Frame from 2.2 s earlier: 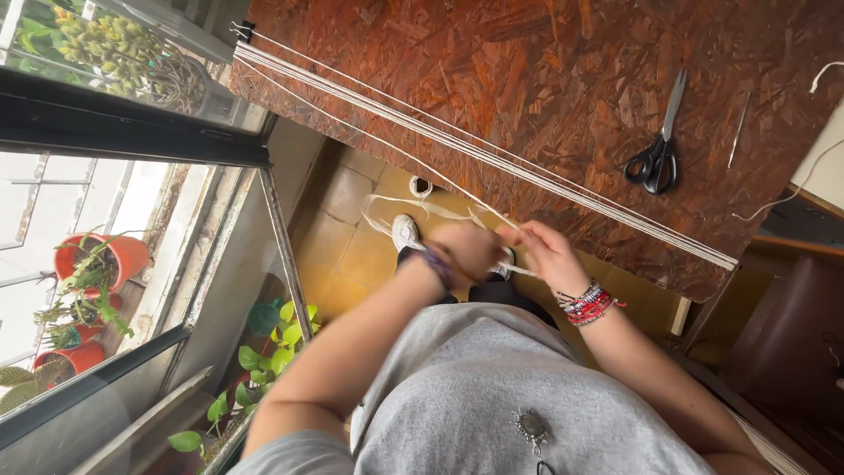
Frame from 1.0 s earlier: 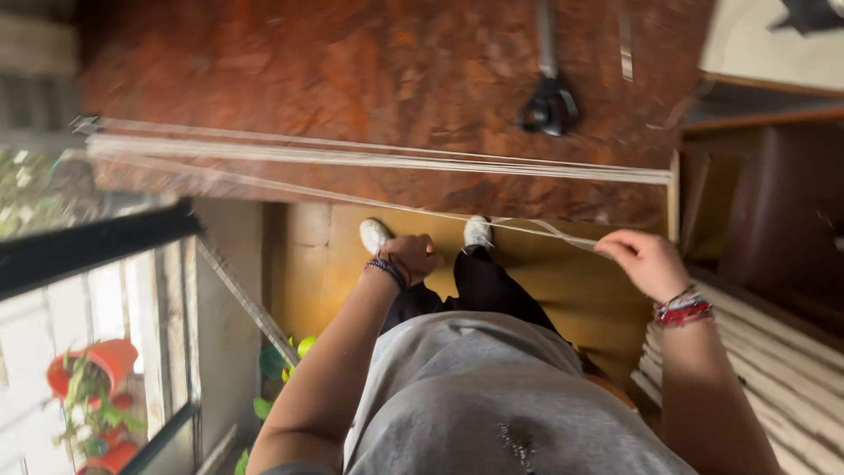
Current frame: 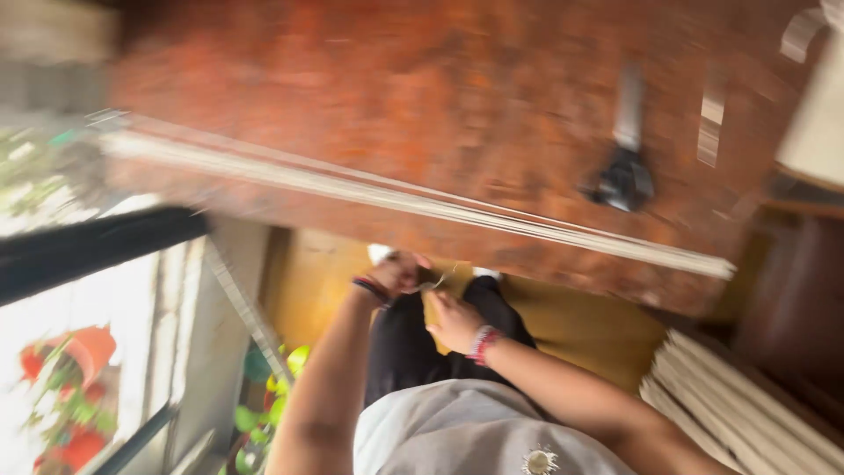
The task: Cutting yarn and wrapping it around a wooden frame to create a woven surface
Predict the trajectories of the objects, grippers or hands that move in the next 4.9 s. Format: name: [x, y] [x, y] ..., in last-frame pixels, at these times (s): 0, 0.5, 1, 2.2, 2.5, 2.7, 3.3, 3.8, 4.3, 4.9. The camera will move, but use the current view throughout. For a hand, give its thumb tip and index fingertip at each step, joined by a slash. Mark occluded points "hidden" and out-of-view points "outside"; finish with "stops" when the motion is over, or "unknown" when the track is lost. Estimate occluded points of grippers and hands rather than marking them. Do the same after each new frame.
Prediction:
white yarn: [433, 281] [179, 145] [308, 219] [495, 237] [404, 203] [262, 164] [176, 171] [474, 260] [624, 316] [441, 295]
left hand: [417, 266]/[421, 268] [123, 154]/[130, 144] [367, 281]/[374, 286] [524, 304]/[517, 301] [334, 242]/[343, 250] [201, 208]/[214, 210] [197, 195]/[207, 193] [526, 342]/[531, 342] [558, 324]/[561, 322] [431, 269]/[437, 279]
right hand: [427, 325]/[426, 294] [358, 319]/[356, 313] [399, 247]/[385, 241] [494, 307]/[497, 295] [432, 327]/[429, 303] [403, 329]/[400, 320] [352, 317]/[351, 315] [559, 289]/[548, 292] [713, 286]/[711, 287] [432, 341]/[435, 306]

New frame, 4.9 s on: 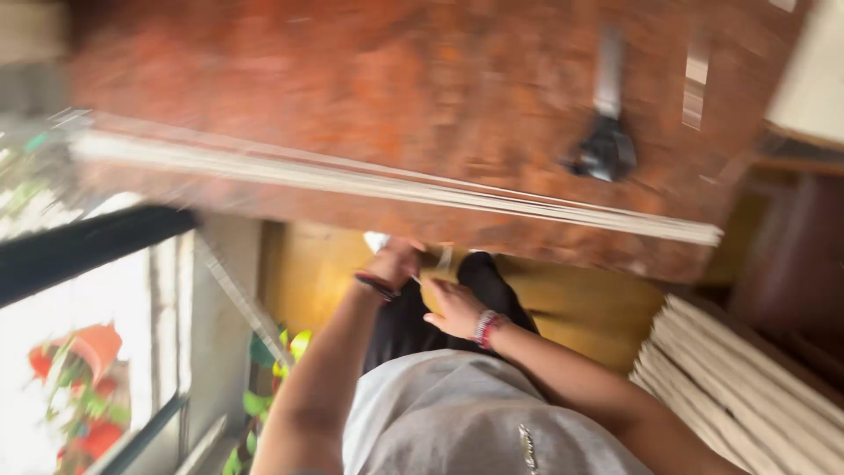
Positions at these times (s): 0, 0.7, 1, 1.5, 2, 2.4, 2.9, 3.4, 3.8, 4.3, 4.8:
white yarn: [429, 270] [136, 141] [238, 209] [574, 293] [571, 267] [439, 200] [172, 140] [203, 182] [445, 250] [610, 280] [477, 273]
left hand: [415, 246]/[423, 255] [95, 150]/[108, 140] [294, 250]/[299, 241] [518, 324]/[527, 304] [544, 286]/[536, 267] [451, 253]/[457, 261] [147, 179]/[159, 178] [234, 209]/[245, 205] [507, 303]/[507, 298] [550, 301]/[547, 282] [470, 269]/[473, 270]
right hand: [422, 316]/[424, 282] [345, 330]/[342, 324] [351, 245]/[340, 234] [666, 246]/[657, 267] [614, 264]/[623, 263] [439, 296]/[443, 275] [383, 291]/[377, 284] [356, 253]/[350, 254] [507, 267]/[490, 265] [697, 259]/[697, 266] [449, 305]/[448, 283]

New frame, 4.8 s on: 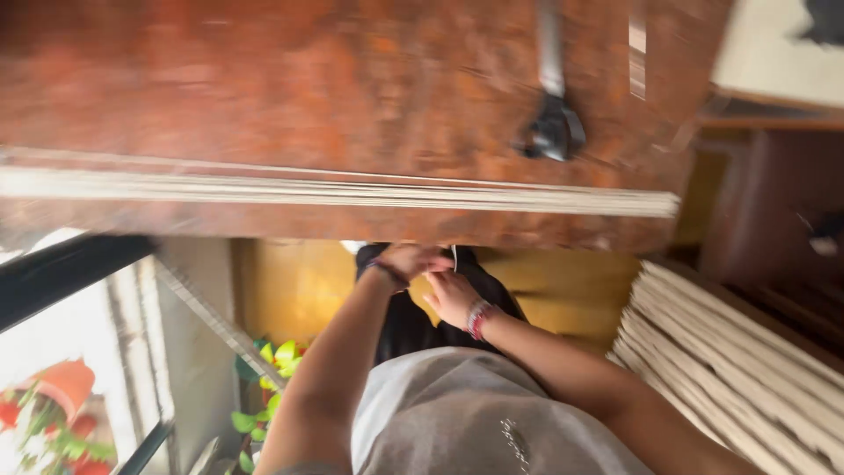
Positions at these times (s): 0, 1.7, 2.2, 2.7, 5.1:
white yarn: [452, 255] [593, 271] [475, 199] [237, 222] [242, 224]
left hand: [444, 252]/[447, 253] [514, 289]/[518, 286] [496, 258]/[483, 247] [184, 226]/[196, 229] [201, 232]/[214, 231]
right hand: [427, 291]/[425, 269] [695, 223]/[690, 226] [489, 252]/[495, 257] [379, 299]/[370, 281] [386, 301]/[375, 274]

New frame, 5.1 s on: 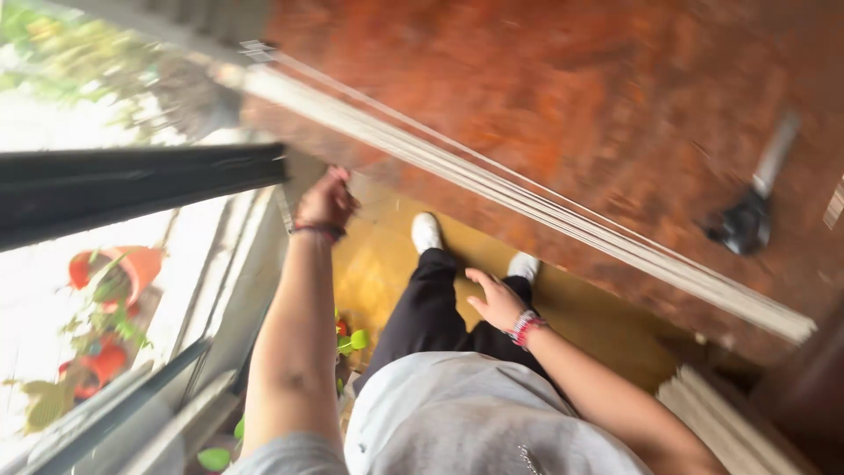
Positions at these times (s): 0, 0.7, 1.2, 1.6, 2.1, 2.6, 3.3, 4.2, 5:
white yarn: [376, 181] [375, 162] [666, 345] [663, 338] [530, 230] [305, 98] [431, 188] [606, 264] [344, 170]
left hand: [340, 174]/[350, 177] [408, 212]/[407, 196] [608, 335]/[607, 332] [597, 342]/[602, 316] [515, 274]/[527, 278] [265, 107]/[265, 109] [459, 231]/[464, 219] [579, 331]/[582, 300] [298, 159]/[304, 159]
right hand: [467, 300]/[465, 271] [469, 225]/[455, 210] [733, 339]/[729, 327] [758, 341]/[750, 339] [491, 302]/[500, 279] [461, 300]/[454, 289] [506, 240]/[492, 226] [693, 334]/[684, 338] [448, 294]/[442, 282]

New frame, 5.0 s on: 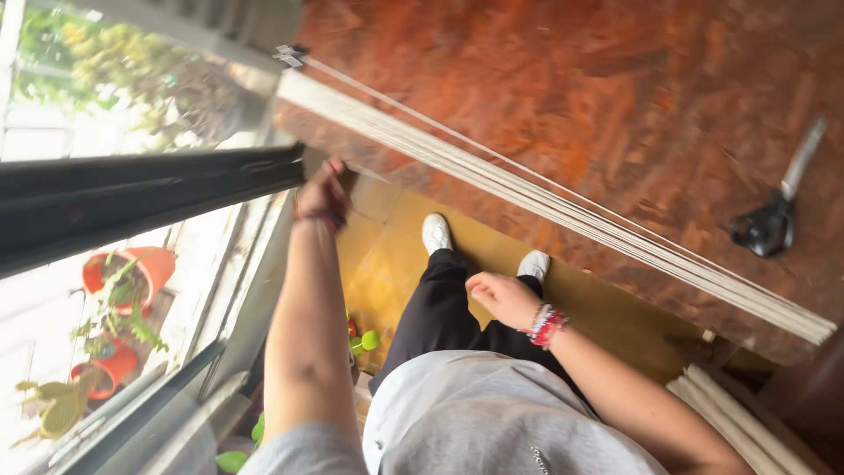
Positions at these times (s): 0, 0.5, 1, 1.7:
white yarn: [372, 174] [350, 125] [581, 274] [601, 264]
left hand: [328, 164]/[333, 164] [340, 143]/[340, 149] [616, 349]/[609, 344] [634, 334]/[616, 323]
right hand: [475, 295]/[468, 284] [483, 251]/[472, 242] [665, 316]/[647, 320] [658, 312]/[690, 336]

